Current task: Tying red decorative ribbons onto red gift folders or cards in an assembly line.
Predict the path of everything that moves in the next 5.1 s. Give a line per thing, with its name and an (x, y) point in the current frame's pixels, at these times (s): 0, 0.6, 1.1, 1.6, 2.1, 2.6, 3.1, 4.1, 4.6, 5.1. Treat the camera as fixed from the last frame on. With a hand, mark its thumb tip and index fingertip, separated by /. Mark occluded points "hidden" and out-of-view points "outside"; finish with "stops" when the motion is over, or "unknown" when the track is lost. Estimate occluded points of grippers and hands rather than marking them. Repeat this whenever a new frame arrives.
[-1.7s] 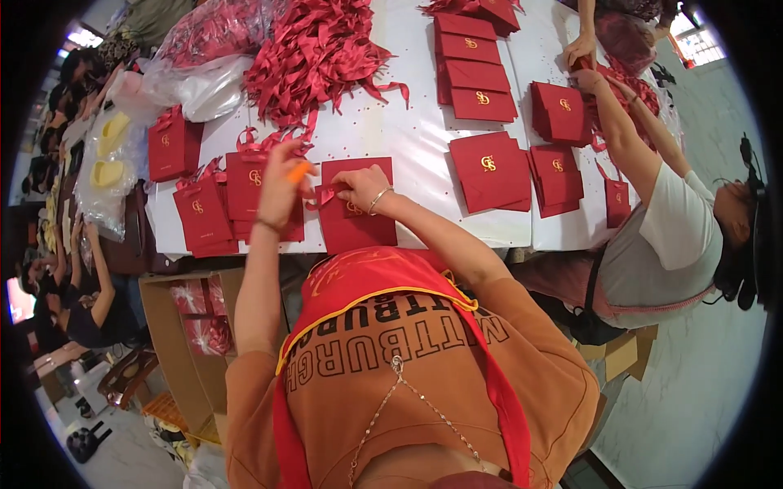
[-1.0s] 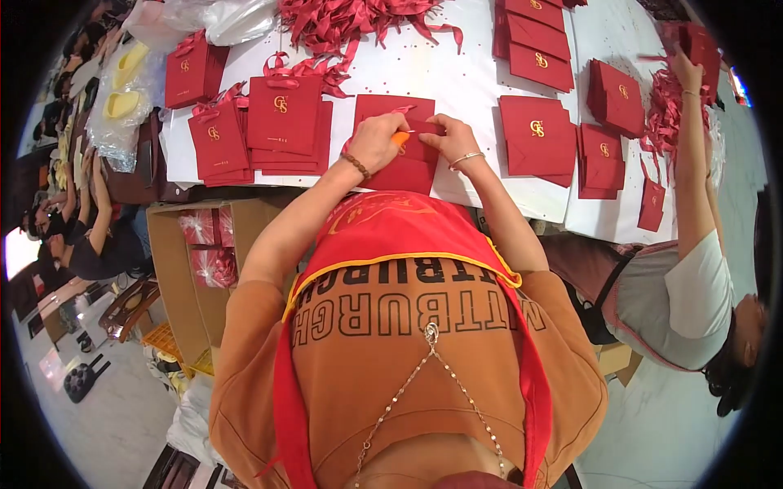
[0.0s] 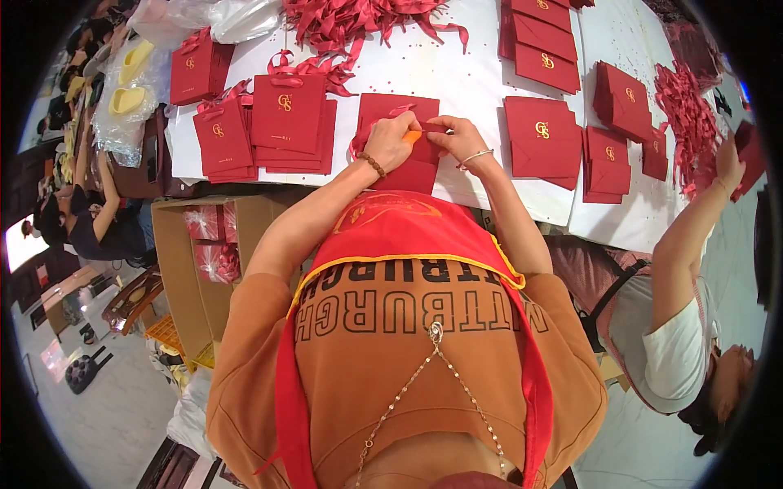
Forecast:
red gift bag with gold logo: (400, 147) (401, 147) (401, 148) (395, 149) (394, 150) (390, 150) (390, 149) (428, 140) (411, 148) (405, 148)
red satin ribbon: (399, 114) (397, 115) (394, 113) (406, 132) (393, 151) (363, 164) (386, 147) (469, 102) (446, 112) (451, 101)
left hand: (415, 131)/(415, 129) (415, 131)/(414, 128) (413, 130)/(412, 125) (409, 134)/(406, 122) (414, 132)/(405, 125) (399, 128)/(399, 134) (412, 98)/(409, 103) (406, 109)/(401, 100) (371, 49)/(365, 42) (387, 9)/(383, 4)
right hand: (430, 134)/(428, 124) (430, 133)/(426, 124) (427, 132)/(426, 124) (423, 137)/(422, 128) (423, 138)/(420, 128) (415, 139)/(412, 130) (420, 135)/(419, 125) (475, 104)/(462, 98) (465, 106)/(454, 106) (415, 132)/(416, 126)

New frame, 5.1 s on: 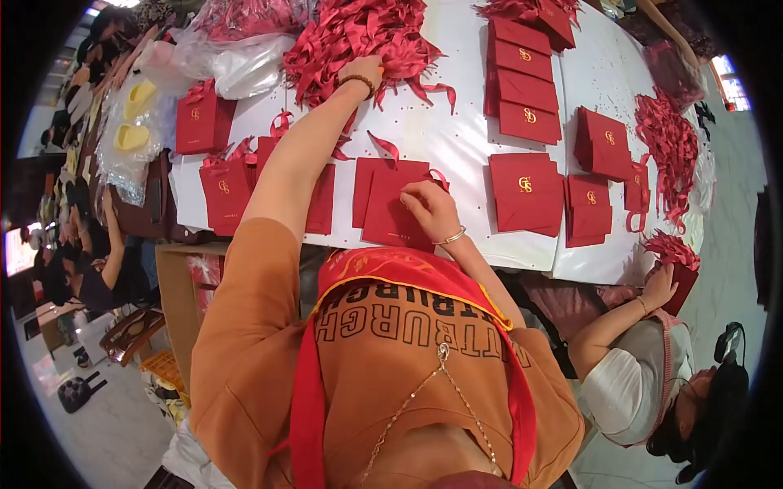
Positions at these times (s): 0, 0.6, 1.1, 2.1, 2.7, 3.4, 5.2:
red satin ribbon: hidden (358, 104) (300, 118) (353, 172) (345, 179) (346, 175) (365, 205)
left hand: (384, 69)/(380, 63) (354, 110)/(354, 98) (290, 107)/(285, 76) (379, 183)/(380, 179) (384, 186)/(384, 183) (388, 187)/(389, 184) (390, 193)/(389, 190)
right hand: (409, 196)/(410, 190) (386, 191)/(387, 186) (391, 187)/(390, 181) (396, 191)/(396, 177) (397, 190)/(397, 176) (399, 191)/(397, 178) (398, 204)/(402, 201)

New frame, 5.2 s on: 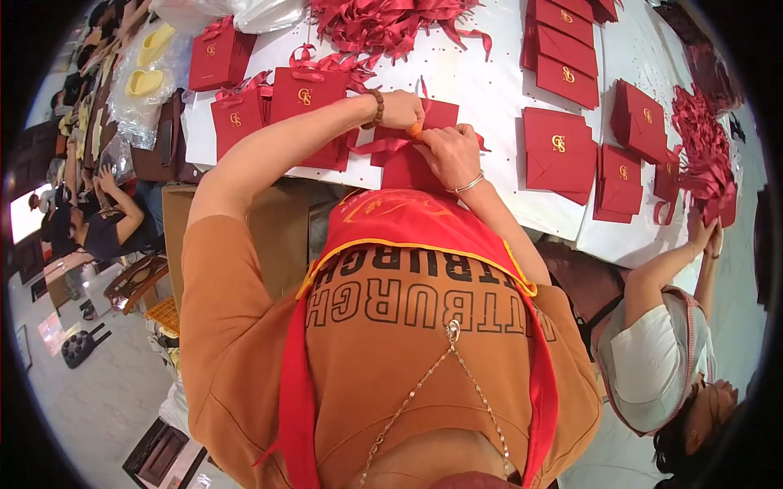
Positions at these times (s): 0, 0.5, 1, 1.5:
red gift bag with gold logo: (422, 156) (431, 158) (433, 158) (406, 155)
red satin ribbon: (384, 144) (419, 125) (379, 123) (383, 120)
left hand: (412, 134)/(411, 132) (417, 139)/(416, 104) (319, 137)/(326, 123) (383, 92)/(381, 90)
right hand: (420, 145)/(424, 142) (432, 130)/(431, 115) (434, 128)/(434, 114) (397, 132)/(397, 117)

